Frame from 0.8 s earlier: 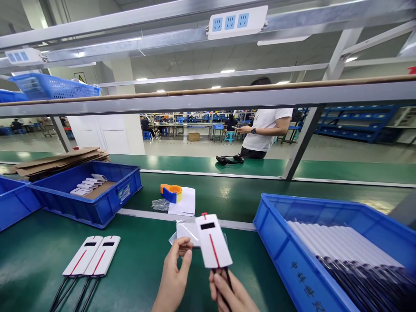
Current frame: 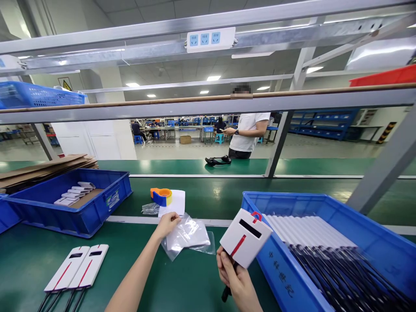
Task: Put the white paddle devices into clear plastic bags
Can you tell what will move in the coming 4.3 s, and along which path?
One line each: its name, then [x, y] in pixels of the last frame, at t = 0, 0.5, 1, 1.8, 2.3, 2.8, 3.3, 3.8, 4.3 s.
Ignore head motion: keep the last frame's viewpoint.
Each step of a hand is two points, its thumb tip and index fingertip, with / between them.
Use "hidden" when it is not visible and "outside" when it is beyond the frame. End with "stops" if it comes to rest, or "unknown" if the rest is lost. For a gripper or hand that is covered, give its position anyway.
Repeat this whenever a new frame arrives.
white paddle device with red stripe and black cables: [245, 237] [235, 229] [201, 207] [206, 232] [210, 234] [209, 236] [208, 237] [206, 239] [204, 240]
clear plastic bag: [184, 234] [186, 237] [182, 238] [189, 277] [191, 282] [191, 284] [195, 286] [189, 288] [192, 291]
left hand: [183, 218]/[181, 221] [180, 222]/[186, 225] [172, 222]/[174, 228] [185, 254]/[182, 267] [192, 261]/[187, 270] [190, 260]/[184, 273] [193, 266]/[189, 275] [189, 260]/[184, 273] [191, 266]/[188, 285]
right hand: [221, 250]/[217, 256] [220, 240]/[214, 252] [193, 216]/[193, 225] [195, 256]/[202, 267] [198, 258]/[202, 270] [196, 263]/[204, 276] [195, 266]/[204, 278] [192, 273]/[200, 281] [197, 267]/[201, 282]

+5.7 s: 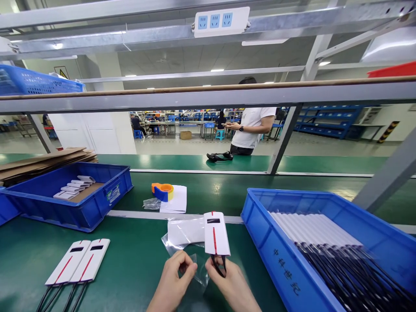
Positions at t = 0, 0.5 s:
white paddle device with red stripe and black cables: [216, 233] [207, 239]
left hand: [195, 262]/[191, 275] [203, 273]/[202, 282]
right hand: [204, 263]/[205, 270] [197, 270]/[200, 277]

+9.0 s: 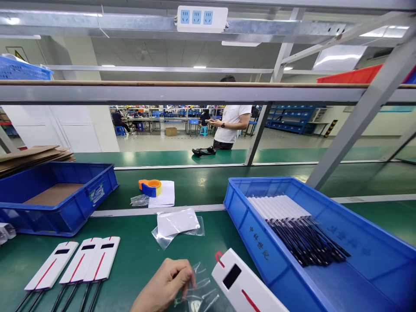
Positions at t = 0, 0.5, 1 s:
clear plastic bag: [200, 293] [209, 302] [214, 299]
left hand: [194, 268]/[194, 294] [211, 292]/outside [213, 290]/[208, 310]

